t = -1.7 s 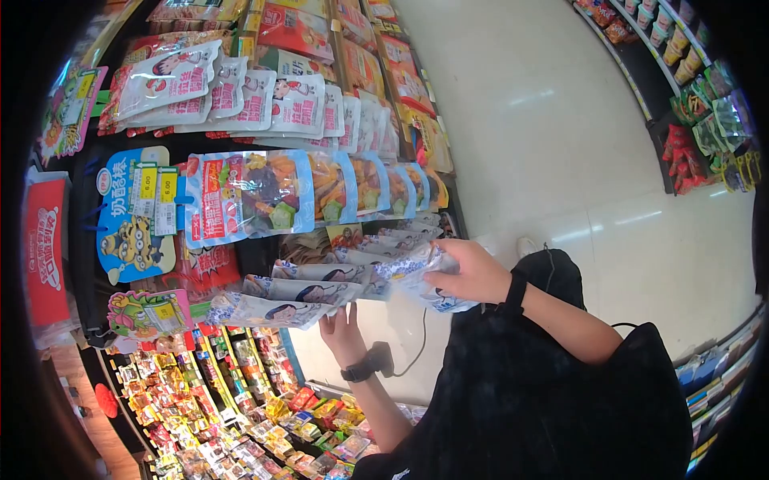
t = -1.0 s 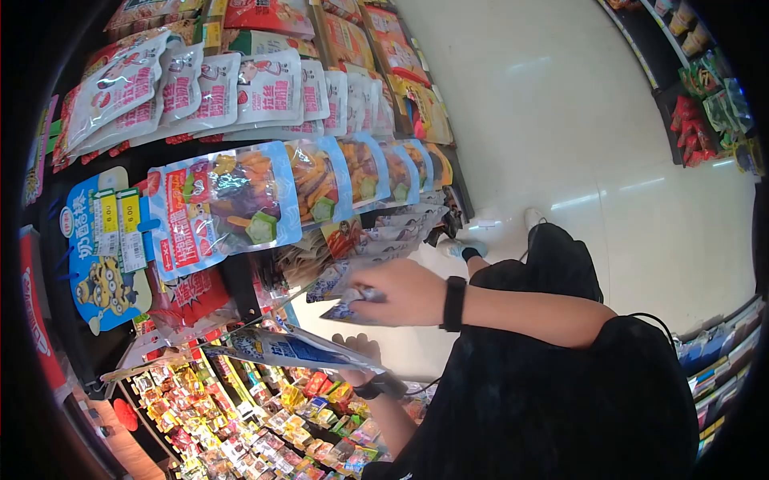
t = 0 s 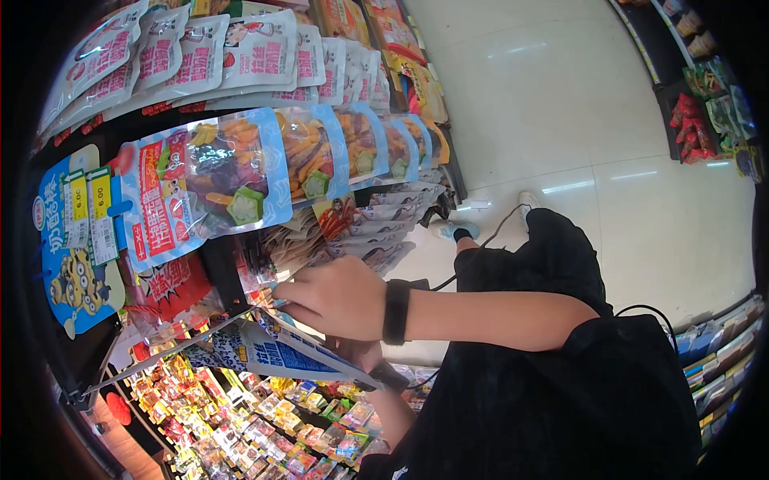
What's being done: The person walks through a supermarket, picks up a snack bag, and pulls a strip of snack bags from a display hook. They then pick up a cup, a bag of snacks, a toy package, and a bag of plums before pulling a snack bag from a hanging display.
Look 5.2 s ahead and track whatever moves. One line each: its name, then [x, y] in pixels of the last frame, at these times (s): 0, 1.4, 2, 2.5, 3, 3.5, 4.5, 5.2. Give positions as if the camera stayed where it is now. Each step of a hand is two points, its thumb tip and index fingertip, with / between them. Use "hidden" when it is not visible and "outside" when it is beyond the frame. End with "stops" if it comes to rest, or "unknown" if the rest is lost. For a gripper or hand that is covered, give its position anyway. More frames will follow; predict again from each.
blue and white snack bag: [280, 305] [271, 305] [272, 306] [274, 306] [283, 301] [309, 297] [339, 269] [340, 271]
strip of blue and white snack bags: [276, 336] [273, 338] [267, 331] [267, 333] [264, 335] [269, 320] [284, 312] [282, 321]
left hand: [323, 347]/[330, 343] [323, 333]/[330, 313] [323, 329]/[330, 315] [325, 333]/[331, 323] [327, 342]/[330, 337] [320, 331]/[321, 297] [330, 315]/[334, 308] [329, 315]/[332, 310]
right hand: [295, 310]/[288, 295] [289, 314]/[281, 303] [285, 311]/[283, 302] [290, 308]/[287, 295] [298, 297]/[294, 289] [322, 300]/[311, 287] [358, 269]/[360, 249] [357, 273]/[358, 259]

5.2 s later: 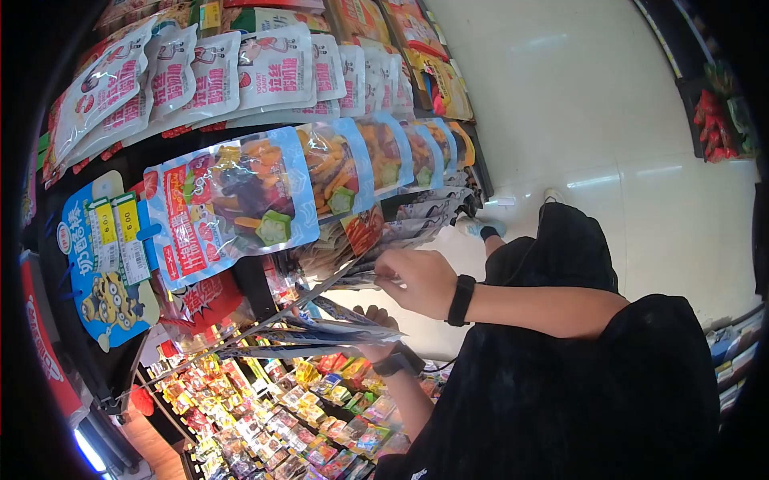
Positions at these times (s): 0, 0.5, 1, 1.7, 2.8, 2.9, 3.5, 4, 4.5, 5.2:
blue and white snack bag: [367, 281] [368, 295] [397, 290] [383, 287] [476, 239] [476, 237] [470, 225] [491, 236] [493, 257] [494, 264]
strip of blue and white snack bags: [310, 324] [313, 320] [323, 313] [322, 309] [349, 270] [349, 268] [358, 257] [364, 256] [375, 256] [367, 259]
left hand: [355, 319]/[359, 314] [356, 315]/[360, 305] [354, 316]/[357, 299] [352, 309]/[357, 292] [392, 261]/[395, 250] [411, 253]/[404, 242] [418, 243]/[406, 223] [410, 244]/[406, 224] [404, 244]/[404, 219] [408, 244]/[410, 224]
right hand: [383, 283]/[384, 270] [376, 299]/[362, 295] [410, 276]/[401, 274] [429, 295]/[413, 286] [463, 237]/[453, 232] [464, 238]/[452, 230] [456, 198]/[453, 180] [473, 220]/[460, 202] [476, 244]/[463, 226] [477, 254]/[468, 236]

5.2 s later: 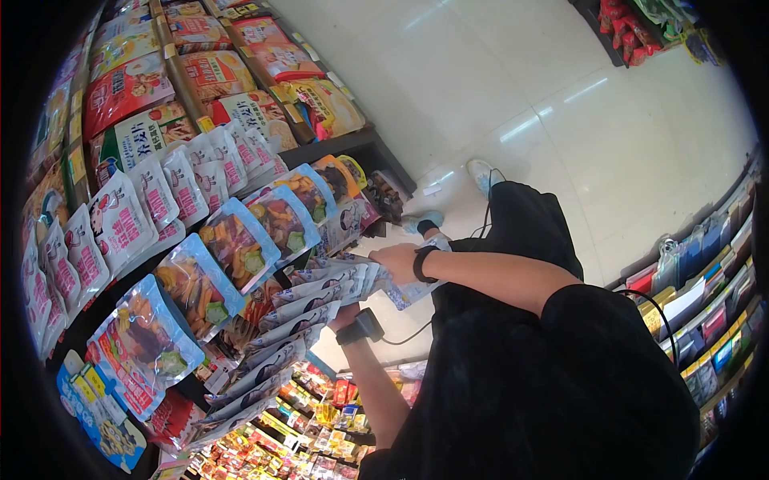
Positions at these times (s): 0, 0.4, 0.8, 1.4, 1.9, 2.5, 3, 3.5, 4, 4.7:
blue and white snack bag: [415, 280] [421, 276] [440, 273] [442, 277] [401, 226] [402, 215] [334, 242] [322, 248] [366, 235] [361, 219]
strip of blue and white snack bags: [294, 319] [296, 314] [303, 301] [297, 293] [299, 313] [307, 323] [305, 335] [302, 331] [295, 345] [301, 348]
blue and white snack bag: hidden [380, 267] [390, 260] [393, 280] [376, 302] [371, 295] [369, 309] [371, 304] [366, 321] [363, 320]
left hand: [322, 293]/[321, 271] [322, 284]/[335, 259] [350, 272]/[363, 254] [391, 284]/[380, 273] [373, 307]/[368, 298] [349, 307]/[337, 287] [338, 317]/[336, 297] [337, 309]/[345, 291] [324, 316]/[331, 303] [319, 315]/[328, 303]
right hand: [393, 277]/[377, 262] [399, 263]/[386, 252] [419, 256]/[410, 247] [432, 261]/[418, 248] [368, 248]/[352, 245] [371, 243]/[365, 245] [332, 243]/[327, 235] [322, 247]/[317, 239] [324, 248]/[327, 242] [331, 237]/[332, 234]

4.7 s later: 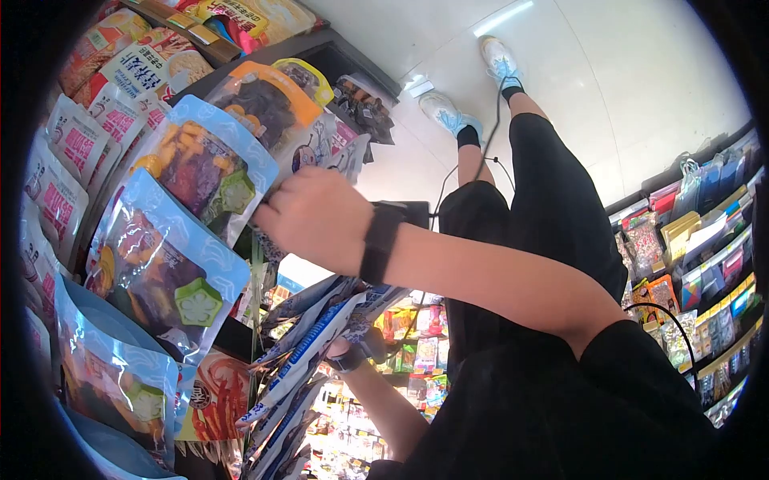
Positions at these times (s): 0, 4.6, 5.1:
blue and white snack bag: [336, 170] [301, 189] [297, 193]
right hand: [284, 225]/[282, 219] [296, 297]/[276, 289] [295, 283]/[283, 276]

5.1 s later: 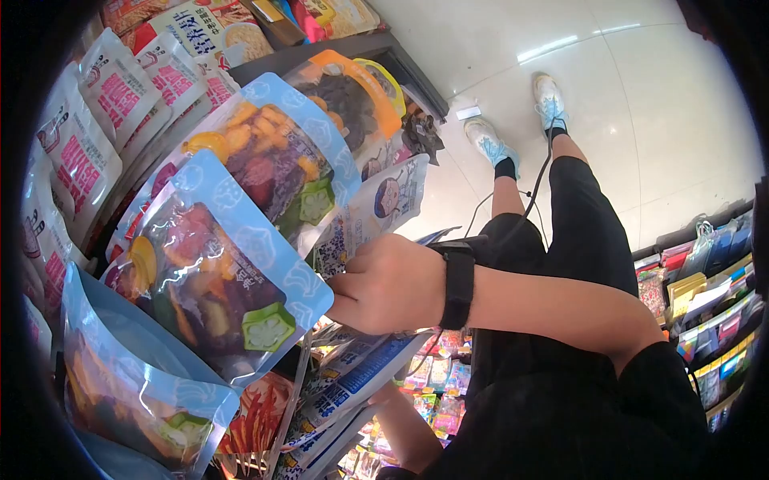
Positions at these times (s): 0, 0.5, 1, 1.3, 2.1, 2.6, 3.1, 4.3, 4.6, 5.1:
strip of blue and white snack bags: hidden [318, 357] outside outside outside outside hidden hidden hidden [316, 411]
blue and white snack bag: hidden [409, 313] [459, 403] [442, 474] outside outside outside outside outside outside
right hand: [353, 303]/[343, 295] [424, 247]/[413, 228] [498, 479]/[475, 453] outside unknown

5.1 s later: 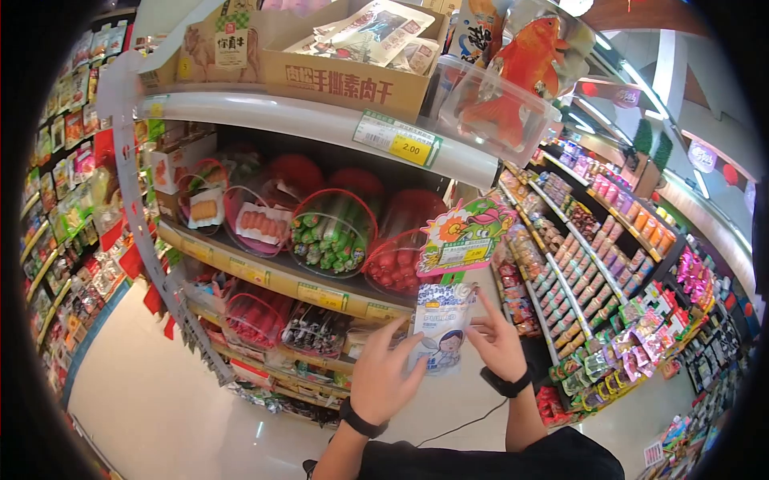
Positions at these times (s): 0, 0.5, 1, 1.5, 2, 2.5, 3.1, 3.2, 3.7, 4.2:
left hand: [424, 361]/[420, 336] [446, 426]/[450, 406] outside/[582, 471] unknown
right hand: [468, 333]/[482, 294] [442, 457]/[428, 445] outside outside outside outside/[338, 466] [355, 413]/[357, 399] [351, 410]/[355, 394] [353, 390]/[375, 362] [353, 398]/[351, 386]

